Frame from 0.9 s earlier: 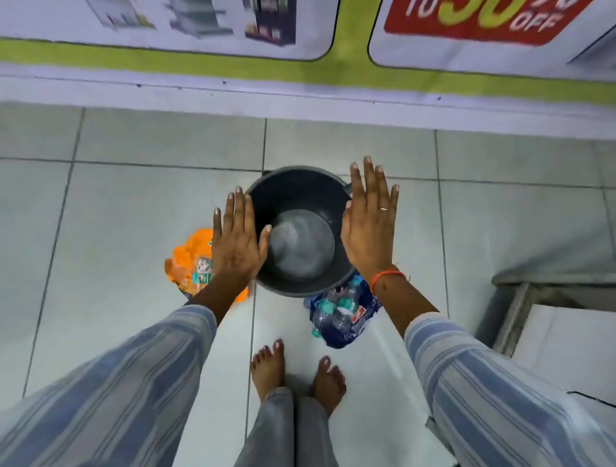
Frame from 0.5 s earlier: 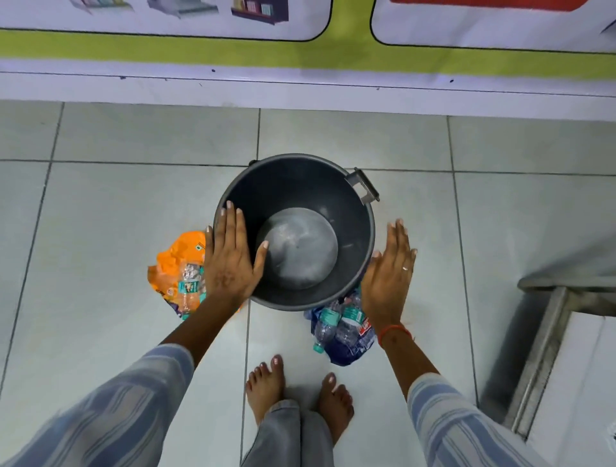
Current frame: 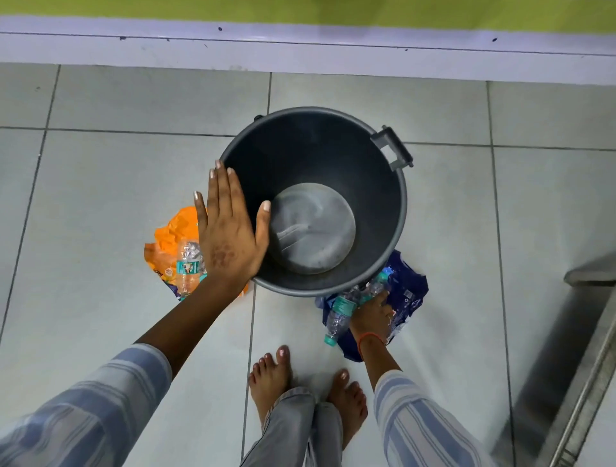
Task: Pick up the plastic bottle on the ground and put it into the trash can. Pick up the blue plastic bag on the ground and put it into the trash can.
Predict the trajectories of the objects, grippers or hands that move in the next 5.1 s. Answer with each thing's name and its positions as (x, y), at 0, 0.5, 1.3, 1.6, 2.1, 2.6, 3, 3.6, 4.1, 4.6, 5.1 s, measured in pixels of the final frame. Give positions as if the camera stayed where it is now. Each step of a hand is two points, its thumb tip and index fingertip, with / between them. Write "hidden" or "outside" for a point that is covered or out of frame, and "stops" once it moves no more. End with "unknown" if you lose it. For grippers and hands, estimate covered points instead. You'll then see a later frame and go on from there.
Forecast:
clear plastic bottle with teal label: (372, 288) (397, 279) (317, 239) (281, 220) stops
clear plastic bottle with teal label: (341, 314) (341, 314) (341, 314) (341, 314) (343, 308) (401, 188) (316, 207) (316, 207) (316, 207) (316, 207) hidden
blue Thums Up plastic bag: (393, 297) (393, 297) (393, 297) (393, 297) (393, 297) (393, 297) (393, 297) (382, 307) (385, 300) (431, 145) (324, 187)
left hand: (261, 202)/(227, 171) (259, 203)/(227, 172) (256, 202)/(227, 173) (257, 201)/(227, 172) (253, 198)/(226, 168) (255, 200)/(226, 173) (254, 199)/(225, 172) (259, 201)/(226, 171) (258, 201)/(226, 172) (247, 199)/(226, 174) (246, 204)/(224, 174)
right hand: (352, 308)/(386, 294) (373, 292)/(419, 280) (302, 200)/(334, 160) (399, 270)/(415, 264) (337, 302)/(370, 300) (341, 194)/(410, 174) (366, 188)/(409, 165) (325, 337)/(351, 296) (358, 318)/(368, 300) (336, 208)/(343, 170) (312, 229)/(305, 210)

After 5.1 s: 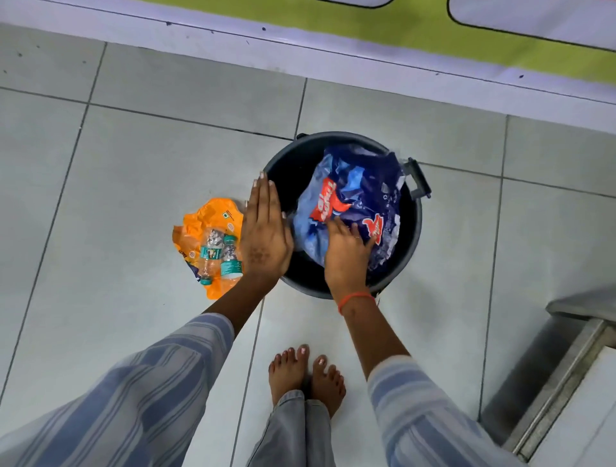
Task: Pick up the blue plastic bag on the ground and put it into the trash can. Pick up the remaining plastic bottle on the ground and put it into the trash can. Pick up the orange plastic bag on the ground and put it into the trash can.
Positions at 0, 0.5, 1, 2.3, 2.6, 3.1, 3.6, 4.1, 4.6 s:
blue Thums Up plastic bag: (351, 204) (334, 229) (334, 229) (334, 229) (334, 229) (334, 229) (334, 229) (334, 229) hidden
clear plastic bottle with teal label: (230, 259) (230, 259) (233, 258) (298, 215) (298, 215) (298, 215) (298, 215) (298, 215) hidden
clear plastic bottle with teal label: (211, 254) (211, 254) (211, 254) (211, 254) (230, 250) (254, 198) (320, 219) (320, 219) hidden
orange Fanta plastic bag: (207, 244) (207, 244) (207, 244) (207, 244) (207, 244) (207, 244) (207, 244) (221, 232) (322, 185)
left hand: (283, 212)/(267, 182) (229, 246)/(206, 243) (243, 280)/(222, 275) (221, 266)/(199, 265) (229, 263)/(212, 266) (270, 224)/(245, 208) (235, 247)/(206, 237) (235, 268)/(225, 249) (323, 258)/(339, 216)
right hand: (336, 239)/(331, 220) (366, 214)/(387, 189) (379, 228)/(408, 206) (379, 227)/(409, 207) (380, 226)/(409, 207) (380, 226)/(410, 208) (379, 225)/(409, 208) (379, 227)/(411, 208) (385, 229)/(410, 209)

